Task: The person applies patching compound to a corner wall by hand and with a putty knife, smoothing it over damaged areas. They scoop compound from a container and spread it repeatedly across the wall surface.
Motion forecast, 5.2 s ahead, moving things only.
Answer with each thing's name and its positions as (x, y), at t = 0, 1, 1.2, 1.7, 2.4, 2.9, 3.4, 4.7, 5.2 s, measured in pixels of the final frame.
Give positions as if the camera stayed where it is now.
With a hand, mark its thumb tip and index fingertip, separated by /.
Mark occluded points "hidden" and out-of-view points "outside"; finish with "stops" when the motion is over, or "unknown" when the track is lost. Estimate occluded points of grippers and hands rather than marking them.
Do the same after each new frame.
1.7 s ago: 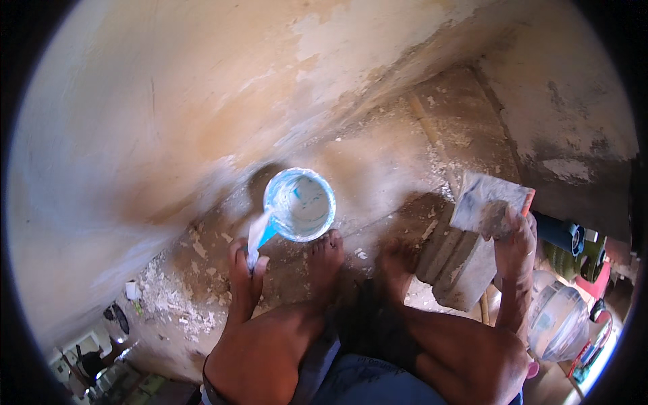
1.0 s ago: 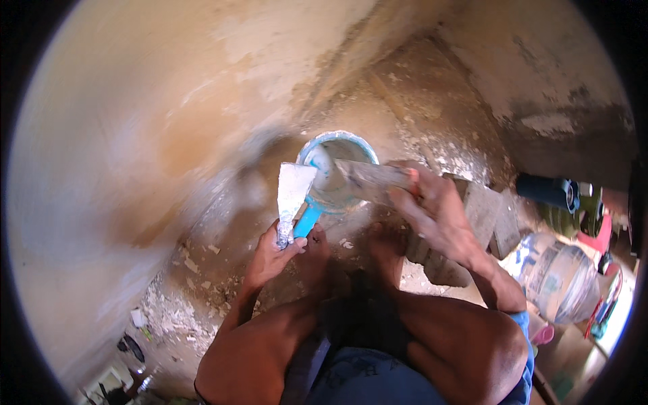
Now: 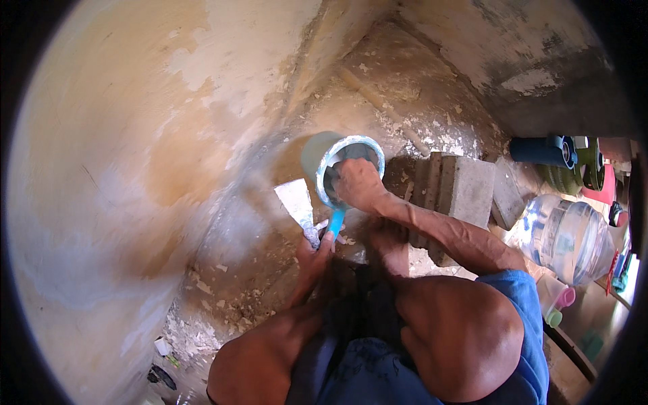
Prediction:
narrow putty knife: (302, 214) (284, 217) (287, 218) (278, 204) (314, 213) (307, 187) (309, 173) (311, 171) (326, 186)
wide metal scraper with red edge: (344, 167) (325, 179) (325, 177) (360, 154) (367, 162) (406, 112) (371, 155) (403, 152) (421, 154)
blue plastic dipper of compound: (350, 174) (331, 174) (335, 177) (320, 171) stops
left hand: (329, 232)/(329, 220) (315, 234)/(320, 227) (317, 234)/(323, 228) (296, 232)/(287, 218) (302, 243)/(313, 226) (298, 230)/(301, 209) (295, 210)/(294, 179) (308, 214)/(304, 186) (302, 216)/(307, 186)
right hand: (337, 183)/(340, 178) (333, 184)/(328, 184) (328, 177)/(322, 176) (371, 174)/(364, 153) (373, 155)/(382, 145) (404, 126)/(402, 117) (397, 158)/(390, 136) (425, 153)/(413, 133) (435, 156)/(410, 129)

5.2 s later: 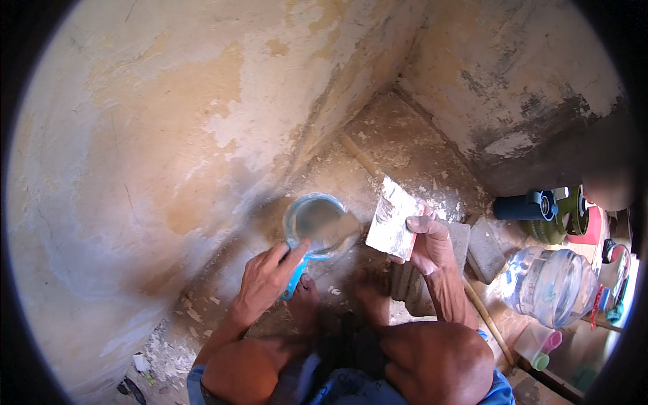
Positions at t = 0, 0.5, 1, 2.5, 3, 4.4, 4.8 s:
narrow putty knife: (317, 241) (318, 244) (306, 226) (345, 295) (339, 288) (334, 284) (334, 283)
wide metal scraper with red edge: (396, 220) (372, 200) (376, 219) (471, 84) (515, 112) (480, 113) (488, 88)
left hand: (295, 264)/(301, 239) (299, 267)/(314, 261) (298, 257)/(299, 236) (333, 313)/(333, 304) (329, 305)/(331, 301) (327, 300)/(329, 297) (327, 299)/(329, 298)
right hand: (406, 222)/(389, 199) (391, 217)/(381, 207) (390, 220)/(389, 206) (483, 108)/(470, 92) (519, 133)/(510, 112) (477, 133)/(472, 111) (490, 104)/(480, 80)

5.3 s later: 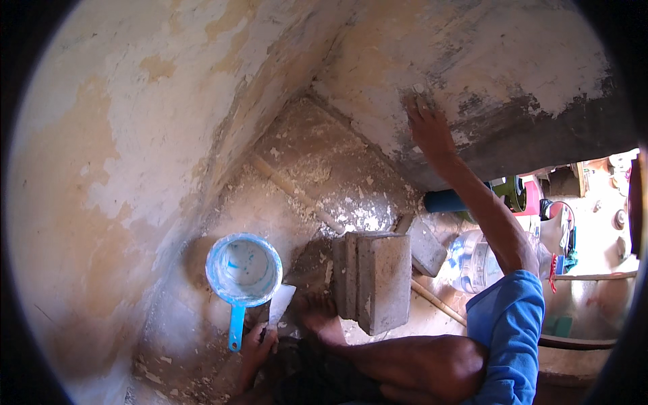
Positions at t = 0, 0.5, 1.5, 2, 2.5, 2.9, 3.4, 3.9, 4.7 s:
wide metal scraper with red edge: (417, 106) (444, 104) (424, 104) (462, 74) (482, 85) (438, 131) (472, 120) (434, 91) (439, 166)
left hand: (274, 332)/(275, 334) (274, 332)/(275, 334) (272, 329)/(273, 333) (272, 330)/(273, 333) (271, 332)/(273, 336) (272, 331)/(273, 335) (270, 331)/(271, 334) (270, 329)/(271, 332) (267, 320)/(267, 324)
right hand: (418, 127)/(411, 106) (437, 123)/(435, 94) (417, 121)/(415, 93) (457, 106)/(445, 68) (468, 103)/(477, 68) (429, 148)/(429, 114) (464, 139)/(460, 108) (420, 105)/(430, 75) (429, 176)/(440, 149)

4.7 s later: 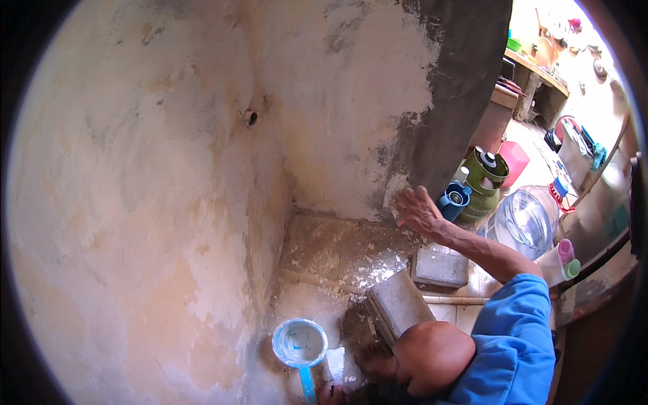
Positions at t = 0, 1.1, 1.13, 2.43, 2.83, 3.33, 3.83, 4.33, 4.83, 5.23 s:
narrow putty knife: (336, 372) (338, 377) (336, 378) (344, 375) (342, 375) (342, 375) (342, 374) (341, 373) (355, 373) (320, 376)
wide metal scraper with red edge: (403, 206) (414, 135) (416, 137) (453, 136) (436, 127) (444, 120) (421, 124) (442, 84) (441, 93) (401, 215)
left hand: (339, 380)/(341, 383) (332, 392)/(333, 384) (330, 393)/(331, 385) (344, 390)/(346, 391) (343, 389)/(344, 392) (342, 389)/(343, 392) (346, 392)/(346, 386) (342, 388)/(339, 383) (348, 372)/(346, 367) (321, 395)/(319, 393)
right hand: (401, 218)/(394, 195) (419, 159)/(410, 134) (424, 164)/(413, 139) (457, 153)/(436, 135) (451, 154)/(429, 132) (461, 137)/(438, 124) (442, 148)/(415, 126) (455, 103)/(429, 80) (443, 123)/(433, 97) (404, 225)/(397, 220)

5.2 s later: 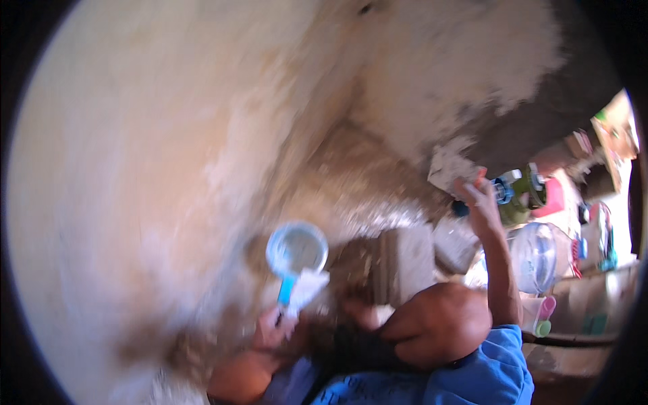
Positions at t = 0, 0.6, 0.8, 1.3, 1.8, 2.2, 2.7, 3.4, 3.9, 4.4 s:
narrow putty knife: (300, 299) (312, 266) (332, 222) (271, 308) (274, 251) (235, 284) (244, 340) (311, 247) (296, 252) (274, 258)
wide metal scraper with red edge: (455, 174) (321, 237) (326, 245) (243, 257) outside outside (252, 372) (277, 224) (277, 261) (269, 256)
purple-blue lighter: hidden hidden hidden hidden hidden outside outside outside (298, 401) (286, 388)
left hand: (292, 320)/(290, 316) (306, 282)/(293, 259) (331, 270)/(329, 258) (262, 279)/(264, 273) outside/(199, 403) outside (274, 377)/(266, 367) (292, 404)/(283, 404) outside (298, 391)/(288, 378)
right hand: (454, 185)/(448, 177) (341, 242)/(339, 232) (340, 252)/(340, 241) (266, 305)/(255, 288) (297, 281)/(284, 273) (280, 312)/(270, 305) (272, 373)/(267, 362) (313, 250)/(319, 235) (296, 244)/(290, 228) (272, 362)/(287, 350)

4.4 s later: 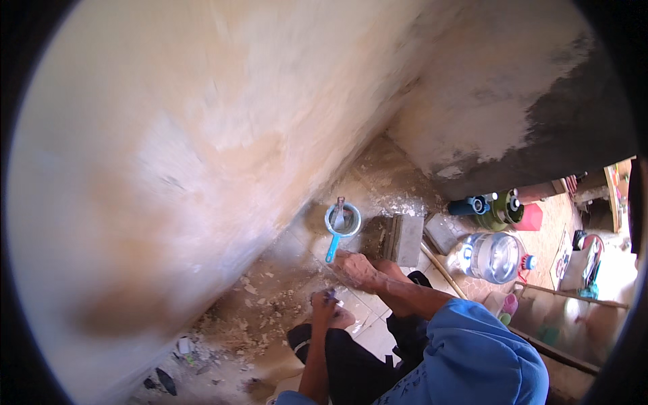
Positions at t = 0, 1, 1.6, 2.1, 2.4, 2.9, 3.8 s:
left hand: (333, 300)/(329, 292) outside unknown
right hand: (333, 271)/(340, 267) outside/(473, 390) unknown

